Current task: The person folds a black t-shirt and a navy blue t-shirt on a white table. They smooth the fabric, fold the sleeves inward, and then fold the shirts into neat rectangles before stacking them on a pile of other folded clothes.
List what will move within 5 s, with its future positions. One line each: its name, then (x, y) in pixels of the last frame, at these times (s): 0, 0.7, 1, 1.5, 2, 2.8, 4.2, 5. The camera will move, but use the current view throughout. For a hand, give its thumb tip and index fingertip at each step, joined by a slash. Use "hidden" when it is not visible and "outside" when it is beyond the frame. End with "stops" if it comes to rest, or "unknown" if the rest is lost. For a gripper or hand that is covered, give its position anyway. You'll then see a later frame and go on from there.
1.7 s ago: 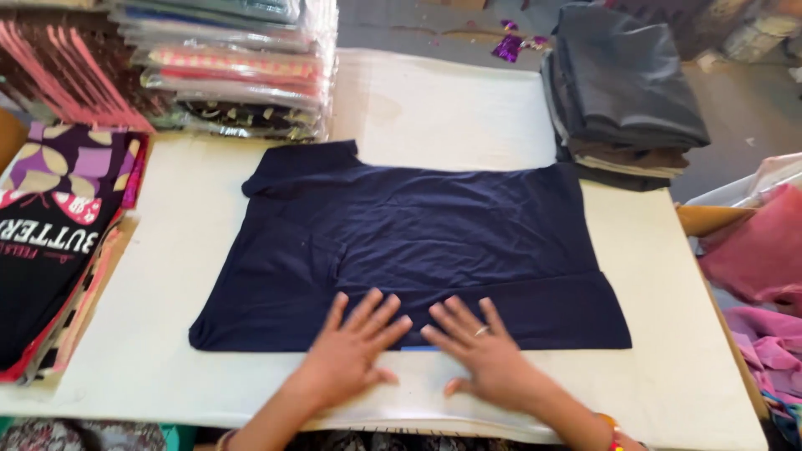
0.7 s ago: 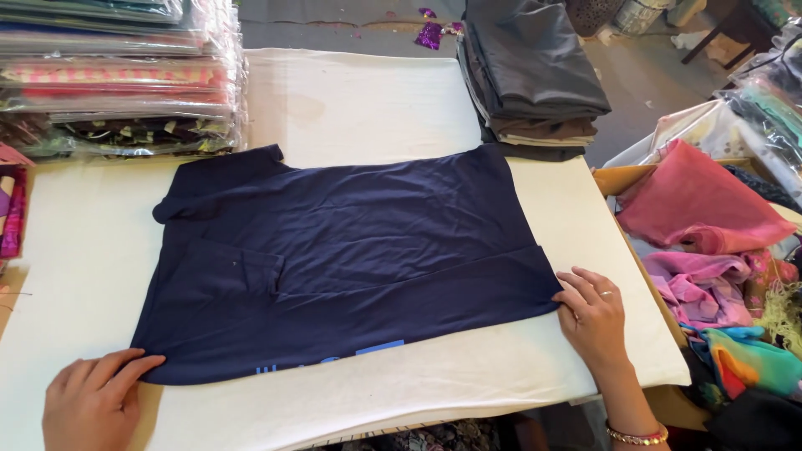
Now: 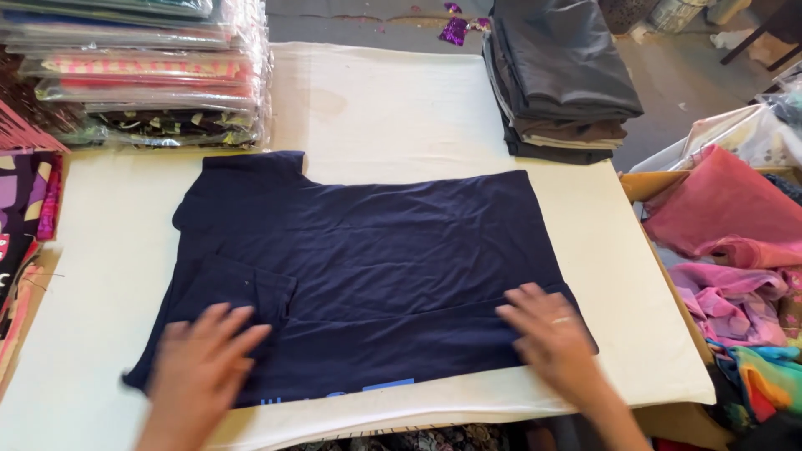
navy blue t-shirt: (363, 282) (363, 282) (381, 280) (386, 280) (373, 318) (400, 316) (373, 268) (365, 271)
left hand: (243, 363)/(254, 327) (226, 174)/(217, 160) (244, 182)/(216, 169) (213, 152)/(201, 143) (169, 302)/(179, 288) (199, 247)/(196, 239) (281, 259)/(290, 240) (306, 242)/(309, 208)
right hand: (527, 345)/(509, 310) (508, 190)/(509, 166) (505, 192)/(502, 175) (526, 174)/(527, 167) (570, 271)/(564, 264) (555, 234)/(557, 230) (522, 250)/(510, 226) (379, 242)/(369, 201)

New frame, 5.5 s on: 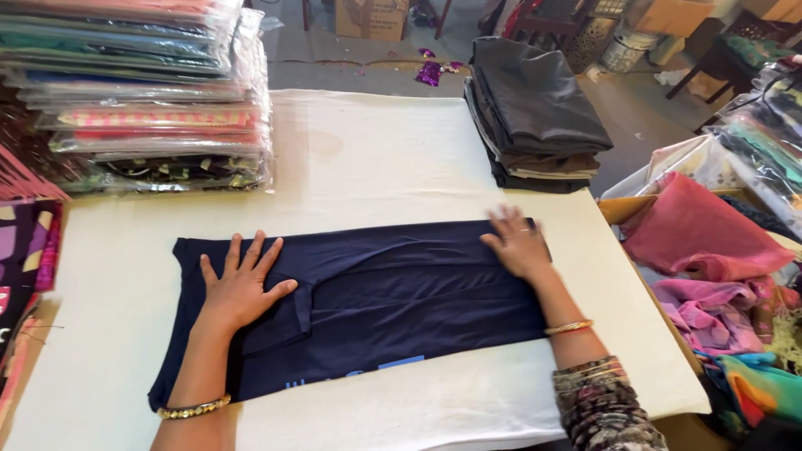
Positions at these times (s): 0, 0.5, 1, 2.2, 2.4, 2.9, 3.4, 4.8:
navy blue t-shirt: (363, 307) (365, 308) (369, 306) (396, 303) (394, 302) (386, 302) (355, 309) (327, 317)
left hand: (296, 285)/(279, 242) (288, 273)/(276, 232) (236, 281)/(206, 244) (247, 357)/(258, 347) (257, 352)/(254, 350) (294, 341)/(293, 297) (513, 325)/(525, 311) (471, 255)/(459, 239)
right hand: (479, 240)/(485, 212) (448, 256)/(447, 221) (508, 239)/(515, 214) (519, 240)/(527, 218) (518, 240)/(526, 218) (515, 243)/(526, 216) (524, 254)/(537, 243) (497, 292)/(473, 260)

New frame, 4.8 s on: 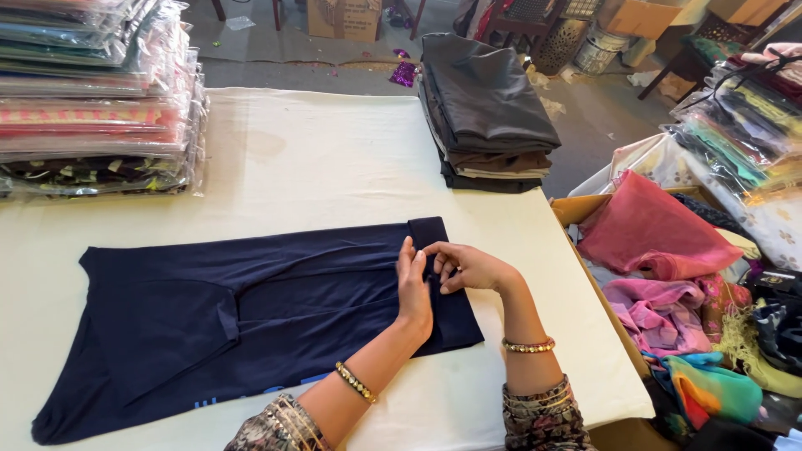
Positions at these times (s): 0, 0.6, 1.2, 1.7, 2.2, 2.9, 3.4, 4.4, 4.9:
navy blue t-shirt: (269, 316) (269, 320) (270, 314) (271, 315) (268, 312) (259, 316) (267, 314) (199, 321) (194, 324)
left hand: (418, 252)/(410, 237) (482, 341)/(486, 303) (483, 329)/(474, 313) (439, 303)/(433, 292) (447, 323)/(449, 312) (408, 335)/(407, 318) (459, 357)/(456, 344) (110, 386)/(125, 369) (75, 395)/(51, 385)
right hand: (445, 290)/(422, 258) (438, 252)/(436, 223) (442, 239)/(440, 231) (409, 261)/(416, 238) (422, 253)/(415, 237) (388, 254)/(383, 242) (441, 249)/(410, 236) (186, 215)/(190, 204) (134, 252)/(128, 236)

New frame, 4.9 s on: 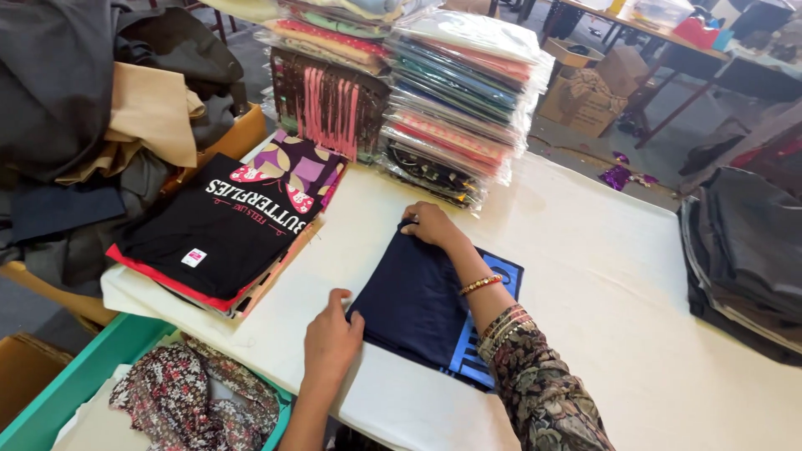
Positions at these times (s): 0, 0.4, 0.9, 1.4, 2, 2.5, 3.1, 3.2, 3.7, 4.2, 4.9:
navy blue t-shirt: (429, 307) (452, 308) (601, 344) (590, 333) (555, 327) (558, 329) (577, 325) (578, 328) (578, 320) (576, 330) (577, 327)
left hand: (358, 314)/(347, 298) (378, 303)/(361, 300) (524, 234)/(523, 218) (490, 348)/(517, 359) (514, 253)/(517, 239) (519, 265)/(519, 238) (515, 321)/(521, 288) (514, 322)/(522, 294) (507, 325)/(516, 298) (507, 318)/(508, 308) (558, 302)/(547, 264)
right hand: (403, 230)/(404, 218) (485, 230)/(480, 212) (705, 285)/(717, 260) (637, 418)/(632, 398) (609, 287)/(621, 281) (613, 291)/(621, 284) (624, 365)/(645, 323) (623, 369)/(651, 324) (624, 378)/(621, 354) (629, 367)/(637, 357) (586, 299)/(604, 277)

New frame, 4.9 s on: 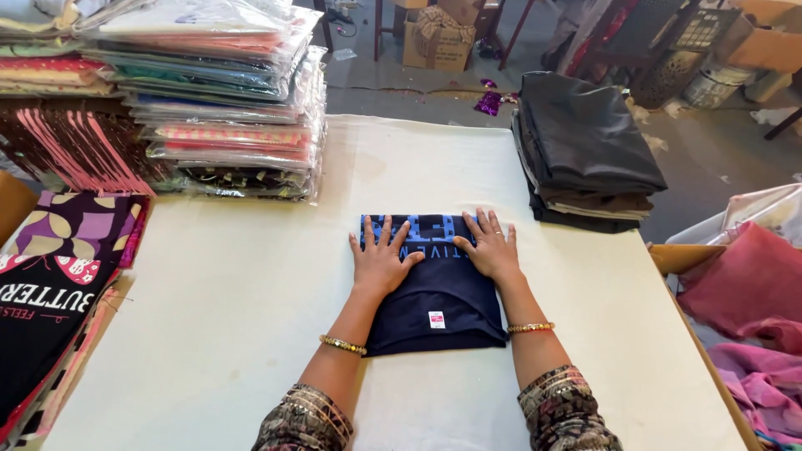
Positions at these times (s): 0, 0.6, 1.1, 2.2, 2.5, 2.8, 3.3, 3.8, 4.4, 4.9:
navy blue t-shirt: (429, 282) (429, 282) (429, 282) (423, 273) (426, 270) (427, 254) (396, 98) (377, 149) (379, 156) (379, 158)
left hand: (423, 255)/(406, 222) (394, 375)/(393, 326) (378, 351)/(400, 319) (368, 325)/(375, 313) (366, 316)/(369, 304) (351, 225)/(364, 213) (332, 94)/(336, 85) (343, 175)/(337, 172) (349, 172)/(338, 185) (342, 182)/(341, 165)
right hand: (453, 240)/(465, 212) (469, 370)/(468, 314) (491, 336)/(473, 312) (497, 325)/(481, 314) (499, 316)/(485, 306) (522, 240)/(513, 229) (452, 123)/(448, 112) (425, 182)/(418, 172) (442, 160)/(442, 158) (411, 143)/(418, 131)

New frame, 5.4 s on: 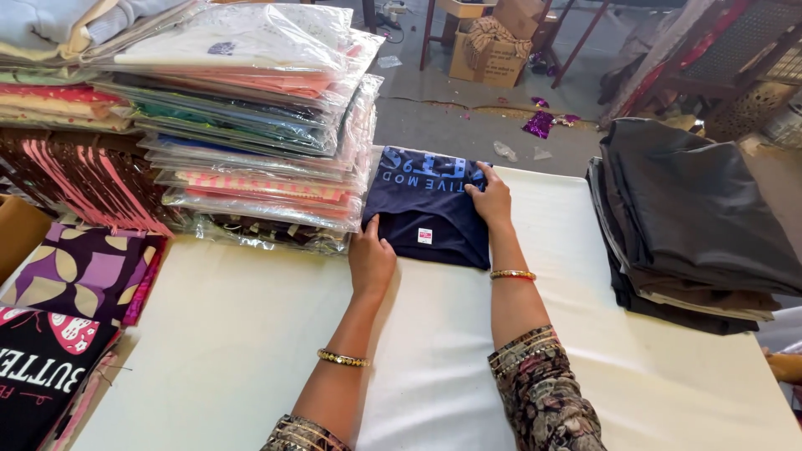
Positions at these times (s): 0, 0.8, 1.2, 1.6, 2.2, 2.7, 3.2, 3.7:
navy blue t-shirt: (429, 205) (420, 222) stops
left hand: (384, 237)/(376, 214) (398, 229)/(383, 229) (399, 232)/(389, 207) (420, 200)/(415, 180) (413, 237)/(397, 208) (394, 309)/(383, 274) (454, 273)/(449, 237) (447, 416)/(456, 357)
right hand: (466, 188)/(480, 163) (439, 216)/(451, 190) (442, 227)/(459, 203) (415, 215)/(420, 190) (440, 238)/(452, 210) (473, 332)/(478, 293) (482, 359)/(486, 317) (484, 361)/(485, 319)

